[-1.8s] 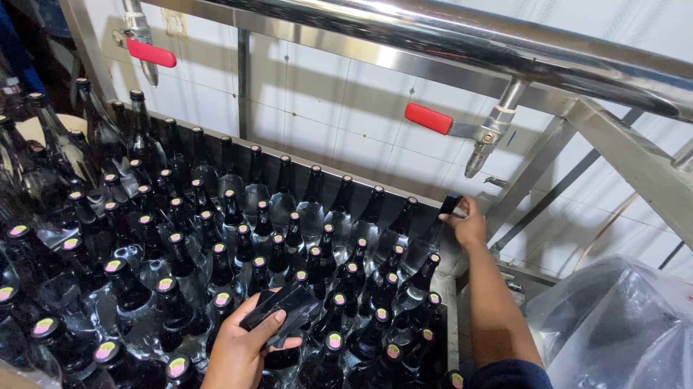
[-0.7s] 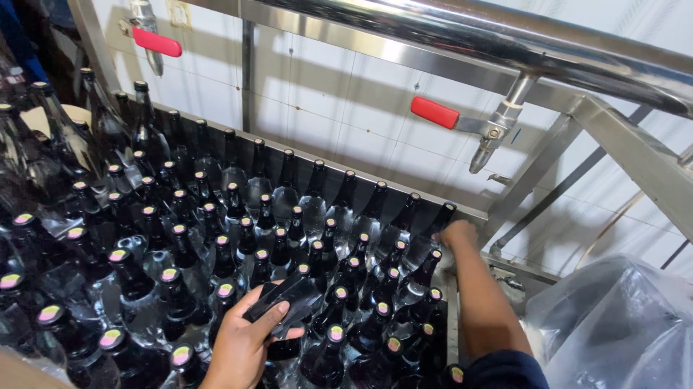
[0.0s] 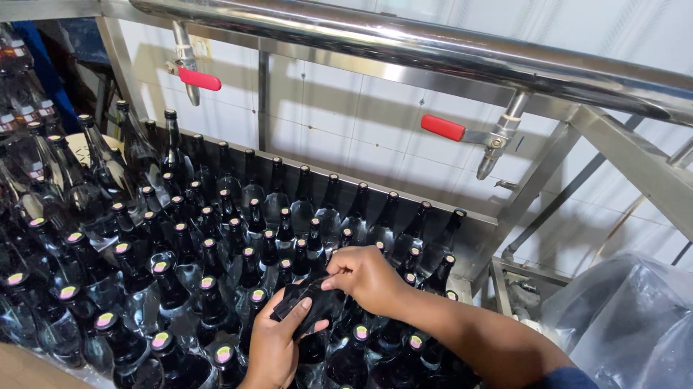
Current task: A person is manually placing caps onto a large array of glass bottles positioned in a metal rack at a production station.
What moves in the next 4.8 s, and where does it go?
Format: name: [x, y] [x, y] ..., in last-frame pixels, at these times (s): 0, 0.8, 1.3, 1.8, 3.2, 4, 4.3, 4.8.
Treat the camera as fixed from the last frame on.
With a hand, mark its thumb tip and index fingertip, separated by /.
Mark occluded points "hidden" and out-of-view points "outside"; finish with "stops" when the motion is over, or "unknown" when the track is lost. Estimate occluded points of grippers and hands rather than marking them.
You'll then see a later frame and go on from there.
black shrink sleeve: hidden hidden hidden hidden [428, 197] [425, 197] [423, 207] [425, 212]
left hand: [307, 297]/[314, 288] [308, 296]/[309, 280] [304, 295]/[303, 279] [302, 293]/[301, 279] [308, 289]/[308, 277] [306, 293]/[304, 279] [307, 292]/[308, 278] [305, 293]/[302, 283]
right hand: [321, 282]/[341, 287] [331, 274]/[340, 279] [342, 275]/[337, 281] [332, 287]/[324, 271] [437, 181]/[434, 184] [416, 207]/[423, 184] [415, 217]/[432, 183] [348, 226]/[348, 227]

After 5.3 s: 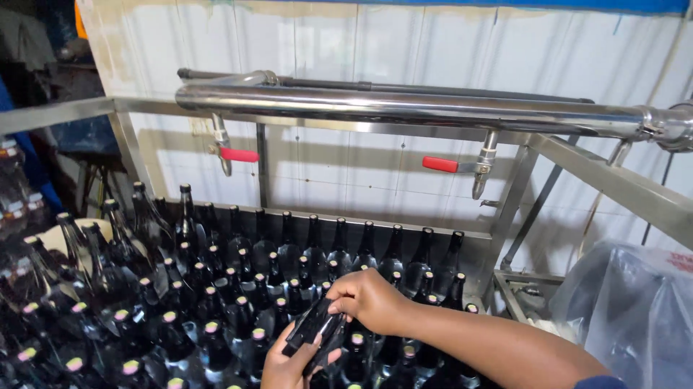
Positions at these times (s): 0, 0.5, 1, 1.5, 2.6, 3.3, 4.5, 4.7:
stack of black shrink sleeves: [316, 331] [244, 335] [255, 327] [252, 337] [249, 335] [252, 335] [248, 333] [247, 334]
black shrink sleeve: hidden hidden [383, 225] [369, 222] [369, 218] [369, 218] [368, 218] [363, 224]
left hand: [319, 336]/[320, 316] [241, 336]/[254, 316] [250, 331]/[257, 318] [247, 339]/[255, 322] [246, 334]/[249, 320] [249, 338]/[250, 322] [245, 336]/[245, 321] [244, 335]/[244, 320]
right hand: [329, 304]/[332, 315] [243, 324]/[249, 331] [405, 227]/[401, 222] [390, 218]/[382, 221] [362, 228]/[379, 219] [365, 227]/[375, 219] [361, 227]/[374, 208] [359, 232]/[373, 210]

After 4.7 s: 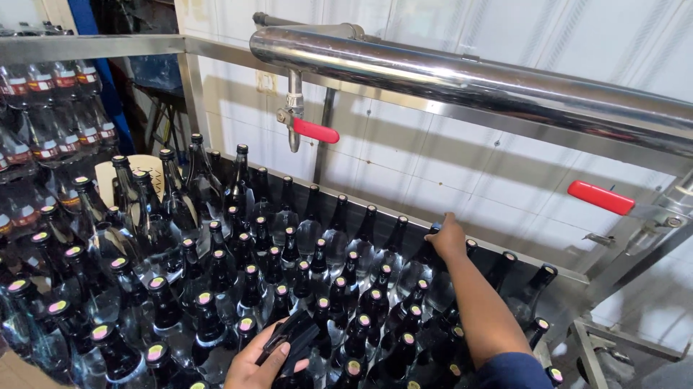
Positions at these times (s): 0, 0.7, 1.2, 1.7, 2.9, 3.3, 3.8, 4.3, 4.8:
stack of black shrink sleeves: [290, 339] [271, 328] [237, 332] [208, 324] [281, 341] [268, 337] [259, 336] [256, 329] [257, 328]
left hand: [288, 343]/[289, 320] [269, 330]/[272, 322] [233, 329]/[248, 311] [194, 327]/[211, 310] [275, 344]/[292, 325] [259, 345]/[273, 323] [256, 337]/[271, 320] [252, 331]/[269, 314] [250, 332]/[264, 313]
right hand: [425, 237]/[447, 214] [301, 291]/[300, 282] [254, 305]/[238, 311] [217, 307]/[229, 299] [429, 218]/[420, 216] [417, 212]/[414, 213] [403, 224]/[421, 196] [400, 215]/[414, 212] [391, 223]/[412, 221]

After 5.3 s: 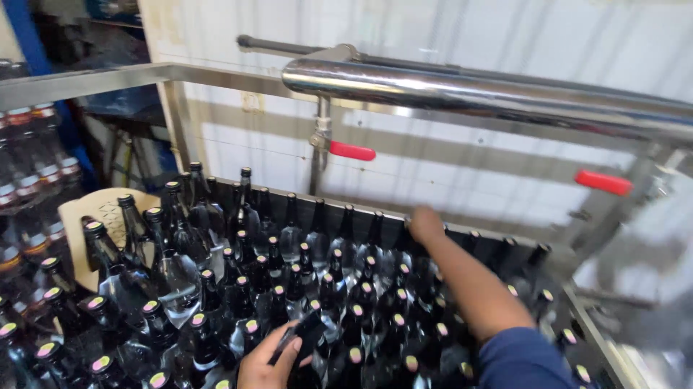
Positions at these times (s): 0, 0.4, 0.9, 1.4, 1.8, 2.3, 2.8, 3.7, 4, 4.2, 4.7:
stack of black shrink sleeves: [300, 336] [276, 348] [289, 372] outside outside outside outside [251, 355] [248, 342] [247, 346] [247, 350]
black shrink sleeve: hidden hidden hidden hidden hidden hidden hidden [363, 213] [351, 211] [350, 208] [349, 204]
left hand: [298, 341]/[301, 323] [268, 353]/[278, 328] outside/[312, 361] outside/[337, 381] outside outside outside/[221, 380] [248, 354]/[247, 341] [244, 340]/[247, 327] [245, 345]/[251, 329] [246, 348]/[252, 332]
right hand: [413, 219]/[416, 216] outside outside unknown

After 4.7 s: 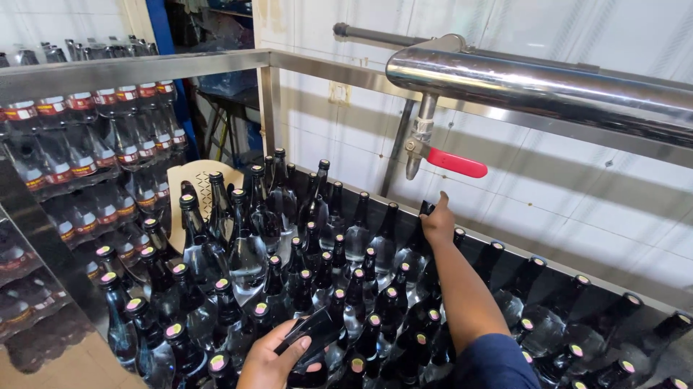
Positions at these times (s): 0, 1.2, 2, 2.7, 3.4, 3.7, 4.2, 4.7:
stack of black shrink sleeves: [309, 335] [308, 339] [271, 312] [220, 308] outside outside outside outside
black shrink sleeve: [427, 209] [422, 219] [417, 224] stops
left hand: [308, 333]/[314, 318] [306, 338]/[312, 321] [270, 306]/[270, 301] [216, 305]/[232, 286] outside/[201, 373] outside/[182, 380] outside/[185, 376] [158, 385]/[196, 366]
right hand: [421, 214]/[444, 191] [412, 226]/[435, 213] [300, 252]/[309, 257] [229, 282]/[232, 287] [197, 388]/[192, 387] [190, 384]/[187, 380] [206, 388]/[224, 366] outside

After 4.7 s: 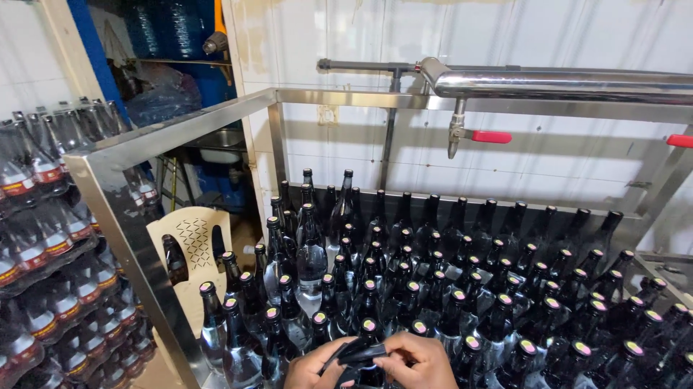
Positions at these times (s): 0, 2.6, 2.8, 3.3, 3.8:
stack of black shrink sleeves: [353, 358] hidden hidden [300, 300] [315, 302]
black shrink sleeve: [368, 352] [399, 205] [396, 207] [407, 194] [407, 194]
right hand: [374, 356]/[375, 355] [390, 213]/[403, 202] [390, 216]/[401, 209] [349, 218]/[343, 210] [327, 282]/[345, 283]

